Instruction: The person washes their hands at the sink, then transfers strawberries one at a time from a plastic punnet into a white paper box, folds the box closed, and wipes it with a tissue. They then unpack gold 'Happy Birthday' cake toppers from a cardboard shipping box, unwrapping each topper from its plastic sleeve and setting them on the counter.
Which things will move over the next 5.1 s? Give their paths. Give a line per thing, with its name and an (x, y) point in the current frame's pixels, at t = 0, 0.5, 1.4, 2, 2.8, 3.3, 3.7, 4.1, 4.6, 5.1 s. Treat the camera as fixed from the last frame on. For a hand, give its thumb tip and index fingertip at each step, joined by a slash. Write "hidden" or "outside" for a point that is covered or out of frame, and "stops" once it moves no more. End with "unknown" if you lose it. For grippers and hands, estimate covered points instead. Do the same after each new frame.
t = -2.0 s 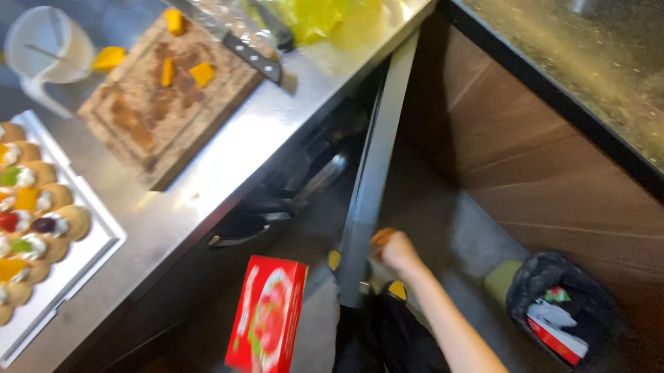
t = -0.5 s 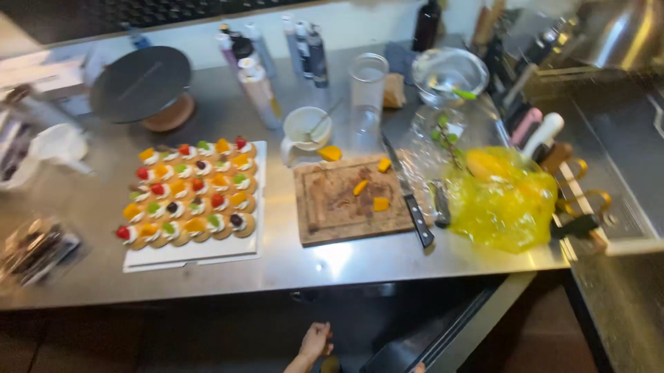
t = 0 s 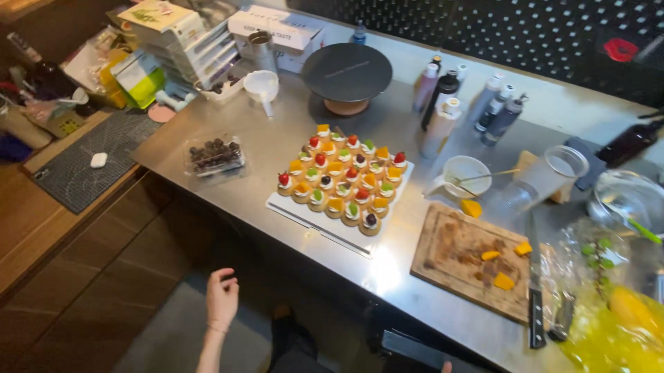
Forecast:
clear punnet with a few grapes: (225, 83) (225, 83) (221, 82) (212, 126) (241, 75) (253, 80) stops
clear punnet full of grapes: (215, 155) (215, 155) (215, 155) (215, 155) (215, 155) (220, 163) (197, 183) (193, 148) stops
white plastic measuring jug: (261, 87) (261, 87) (261, 87) (261, 87) (268, 94) (216, 112) (225, 108) stops
white tray of fruit cupcakes: (340, 186) (340, 186) (340, 186) (340, 186) (340, 186) (340, 186) (340, 186) (340, 186) (356, 190) (361, 189)
left hand: (235, 281)/(231, 270) (203, 160)/(184, 153) (220, 102)/(214, 87) (197, 144)/(201, 137) (228, 101)/(230, 85) (204, 168)/(201, 167) (173, 183)/(177, 189) (164, 155)/(161, 159) (282, 201)/(285, 193) (280, 191)/(286, 192)

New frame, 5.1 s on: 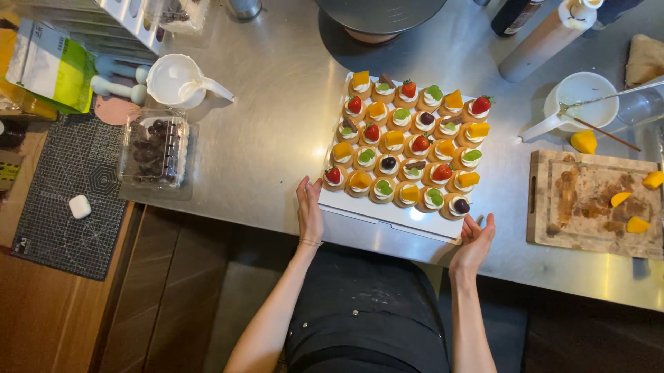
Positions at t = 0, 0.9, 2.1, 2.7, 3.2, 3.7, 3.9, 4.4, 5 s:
white tray of fruit cupcakes: (407, 153) (384, 149) (338, 164) (339, 165) (383, 169) hidden hidden hidden hidden
left hand: (308, 187)/(308, 177) (259, 175)/(257, 174) (258, 208)/(260, 191) (241, 206)/(247, 188) (383, 295)/(381, 271) outside outside outside outside
right hand: (494, 228)/(491, 215) (467, 226)/(472, 213) (438, 229)/(439, 213) (427, 225)/(428, 209) (459, 346)/(442, 320) outside outside outside outside

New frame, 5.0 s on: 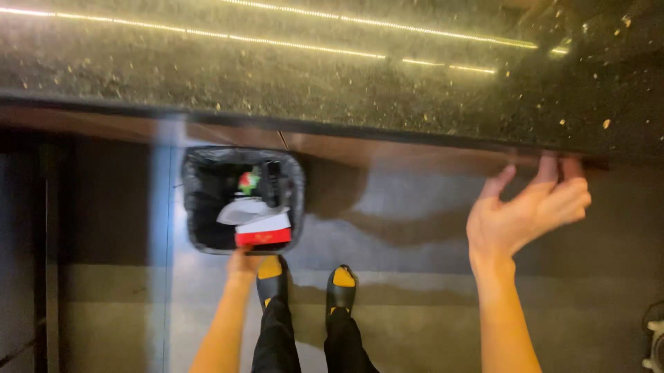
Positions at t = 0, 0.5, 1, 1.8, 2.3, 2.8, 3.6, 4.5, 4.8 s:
black-lined trash bin: (244, 200) (225, 154) (372, 108) stops
wooden cabinet door: (425, 157) (359, 222) (315, 205) (315, 205) (315, 205) hidden hidden hidden hidden
wooden cabinet door: hidden hidden hidden (615, 205) (569, 204) outside hidden hidden hidden
cardboard shipping box: hidden hidden hidden (463, 129) (426, 249) (392, 288) (579, 57) (557, 53) (625, 23)
left hand: (245, 241)/(249, 239) (221, 204)/(221, 203) (319, 311)/(321, 303) (414, 112)/(414, 119) (390, 294)/(372, 274) outside/(329, 351) (463, 132)/(419, 91) (624, 0)/outside (639, 5)/outside
right hand: (512, 179)/(544, 164) (371, 332)/(380, 324) (342, 246)/(351, 231) (550, 253)/(556, 246) (533, 263)/(535, 258) (587, 223)/(575, 204) (642, 147)/outside (642, 152)/(586, 160) outside

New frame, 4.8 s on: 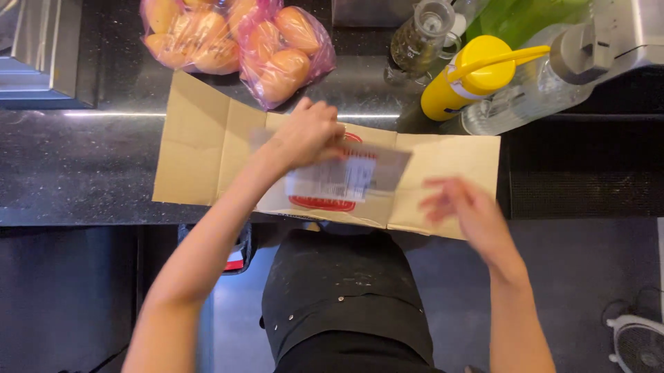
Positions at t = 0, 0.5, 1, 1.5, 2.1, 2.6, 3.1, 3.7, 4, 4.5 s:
cardboard shipping box: (330, 174) (318, 155) (315, 154) (337, 162) (328, 168) (338, 167) (347, 168) (337, 186) (340, 198) (398, 188)
gold happy birthday cake topper: hidden hidden hidden hidden (306, 153) (333, 146) (442, 41) (407, 141) (616, 236) (635, 174)
left hand: (340, 161)/(331, 147) (304, 296)/(314, 269) (303, 293)/(313, 264) (307, 219)/(296, 209) (306, 209)/(294, 207) (299, 207)/(295, 206) (279, 211)/(282, 195) (240, 233)/(232, 230) (264, 240)/(284, 212) (368, 229)/(372, 220)
right hand: (442, 186)/(421, 189) (360, 197)/(350, 151) unknown

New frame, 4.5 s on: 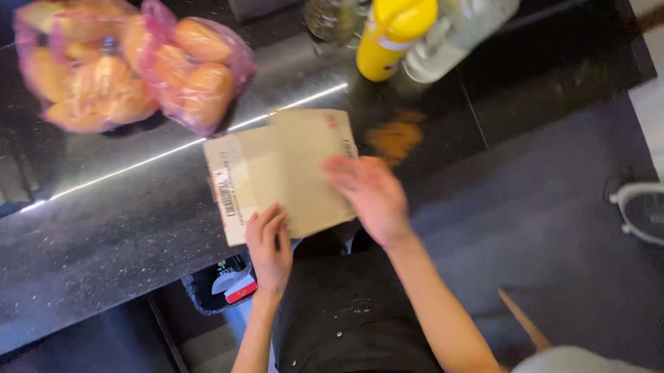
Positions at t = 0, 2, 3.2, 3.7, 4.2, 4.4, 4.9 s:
wooden cabinet door: hidden (260, 217) (276, 333) (273, 357) (279, 341) (255, 325) (277, 284)
wooden cabinet door: hidden (426, 153) (496, 171) (496, 171) (496, 171) (466, 225) (412, 242)
cardboard shipping box: (282, 176) hidden (395, 235) hidden hidden hidden hidden
right hand: (367, 174)/(357, 170) (452, 220)/(452, 208) (424, 249)/(418, 241) (306, 217)/(313, 206) (401, 232)/(400, 224) (499, 244)/(508, 236) (397, 270)/(391, 267)

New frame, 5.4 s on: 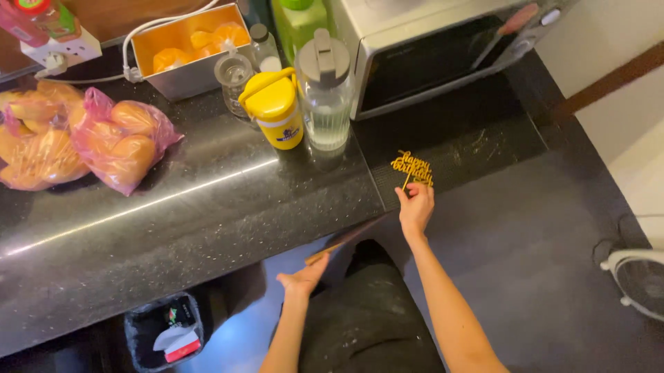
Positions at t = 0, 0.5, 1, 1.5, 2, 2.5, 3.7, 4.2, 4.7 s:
wooden cabinet door: (348, 238) (340, 222) hidden hidden hidden hidden hidden hidden hidden
gold happy birthday cake topper: (412, 169) (396, 146) (376, 157) (299, 167) outside outside hidden outside outside
left hand: (275, 275)/(313, 252) (267, 244)/(290, 231) (373, 196)/(382, 203) (345, 203)/(347, 201) outside outside unknown
right hand: (397, 189)/(409, 188) (387, 189)/(395, 189) (383, 177)/(382, 162) (373, 182)/(370, 180) outside outside outside outside outside

